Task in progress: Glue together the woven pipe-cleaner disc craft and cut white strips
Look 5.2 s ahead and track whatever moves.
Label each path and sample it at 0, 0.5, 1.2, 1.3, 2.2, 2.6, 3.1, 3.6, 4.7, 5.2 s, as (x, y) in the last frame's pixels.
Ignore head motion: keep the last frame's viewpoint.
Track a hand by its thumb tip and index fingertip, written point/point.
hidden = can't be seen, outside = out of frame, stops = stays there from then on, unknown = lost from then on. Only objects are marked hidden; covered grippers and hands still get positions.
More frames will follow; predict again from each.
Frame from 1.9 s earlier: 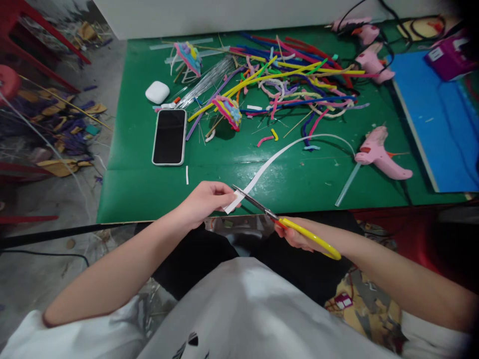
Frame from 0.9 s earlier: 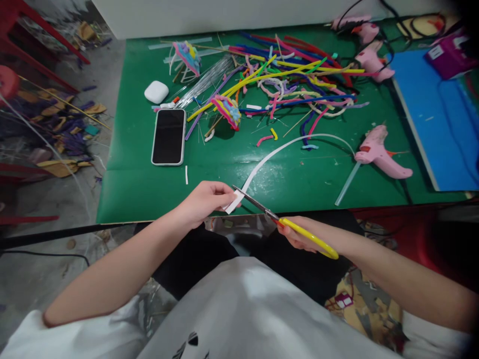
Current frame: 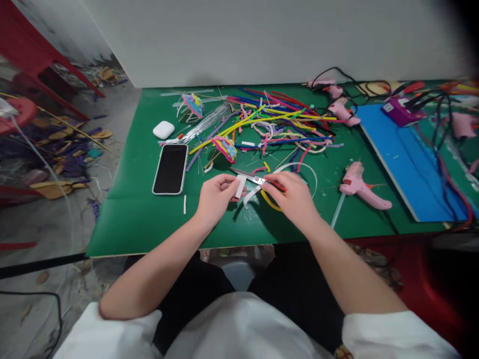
scissors with yellow and red handles: (262, 182) (278, 183) (278, 183) (278, 183) (266, 182) (266, 180) (271, 188) (275, 181) (286, 195) (279, 229)
long curved white strip: (287, 166) (287, 166) (287, 166) (287, 166) (287, 166) (288, 166) (283, 170) (281, 165) (275, 167) (275, 167)
short white strip piece: (240, 186) (242, 180) (245, 184) (247, 183) (231, 180) hidden hidden hidden (227, 185) (227, 189)
left hand: (244, 180)/(241, 183) (244, 176)/(243, 178) (247, 180)/(248, 184) (248, 183)/(250, 182) (229, 182)/(230, 183) (248, 215)/(249, 218) (226, 184)/(228, 185) (228, 183)/(227, 186) (226, 183)/(229, 178) (227, 184)/(226, 182)
right hand: (263, 185)/(262, 179) (243, 176)/(245, 180) (244, 180)/(249, 178) (244, 179)/(248, 173) (269, 191)/(267, 177) (277, 191)/(275, 182) (285, 196)/(280, 185) (350, 186)/(350, 178) (291, 205)/(297, 193) unknown

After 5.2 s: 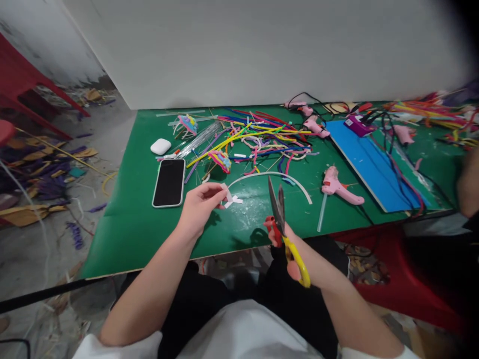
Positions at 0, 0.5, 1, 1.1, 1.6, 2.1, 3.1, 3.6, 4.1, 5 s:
scissors with yellow and red handles: (276, 228) (272, 263) (269, 260) (269, 260) (268, 258) (268, 257) (269, 257) (270, 257) hidden hidden
short white strip piece: (228, 194) (246, 211) (249, 217) (249, 218) (249, 219) (250, 218) stops
left hand: (228, 189)/(226, 189) (248, 213)/(240, 193) (251, 219)/(244, 196) (251, 220)/(244, 197) (252, 221)/(245, 198) (252, 221)/(243, 198) (251, 217)/(244, 202) (255, 221)/(252, 230) stops

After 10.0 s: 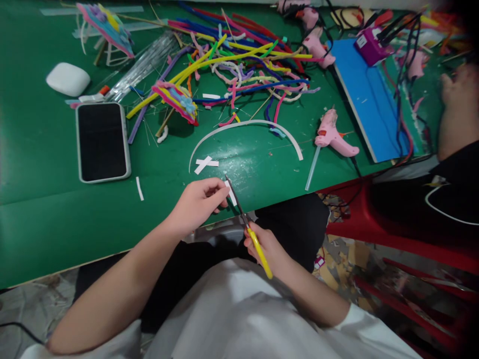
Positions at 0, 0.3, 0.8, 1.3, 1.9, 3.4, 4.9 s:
short white strip piece: (231, 193) (226, 188) (218, 179) (221, 180) stops
left hand: (232, 189)/(228, 200) (227, 184)/(224, 195) (215, 176)/(215, 185) (219, 179)/(219, 186) (222, 181)/(222, 188) (220, 179)/(221, 187) (225, 184)/(223, 190)

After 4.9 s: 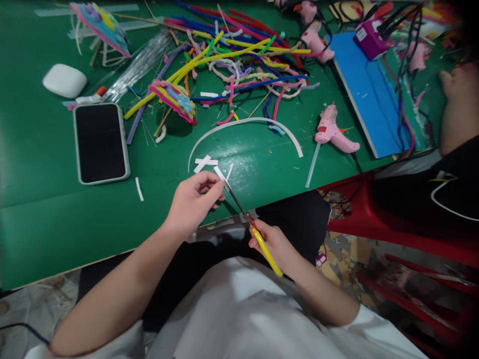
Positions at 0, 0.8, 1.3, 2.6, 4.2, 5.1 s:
short white strip piece: (222, 178) (223, 179) (223, 180) (228, 186) (228, 190) (228, 191)
right hand: (246, 237)/(252, 240) (248, 239)/(253, 240) (242, 241)/(253, 239) (241, 241)/(251, 241) (242, 251)/(247, 240) (241, 240)/(246, 241)

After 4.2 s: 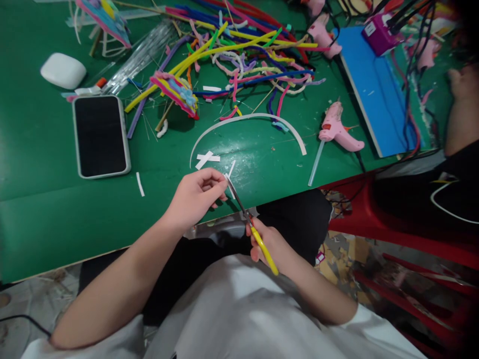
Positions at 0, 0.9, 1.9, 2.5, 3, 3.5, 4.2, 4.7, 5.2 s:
scissors with yellow and red handles: (251, 224) (251, 226) (254, 221) (256, 214) (256, 216) (253, 218) (249, 222) stops
short white strip piece: (231, 186) (230, 188) (225, 184) (220, 189) stops
short white strip piece: (204, 160) (204, 160) (204, 160) (204, 160) (203, 157) (211, 161) (219, 170) stops
left hand: (230, 182)/(225, 187) (233, 185)/(227, 189) (224, 184)/(222, 187) (199, 164)/(202, 158) (197, 162)/(197, 164) (212, 166)/(207, 165) (220, 176)/(215, 173) (219, 173)/(211, 171) (222, 178)/(213, 162)
right hand: (243, 248)/(248, 237) (242, 238)/(247, 238) (242, 233)/(250, 236) (264, 239)/(249, 231) (260, 240)/(247, 233) (240, 249)/(243, 228) (234, 251)/(238, 230) (235, 250)/(239, 231) unknown

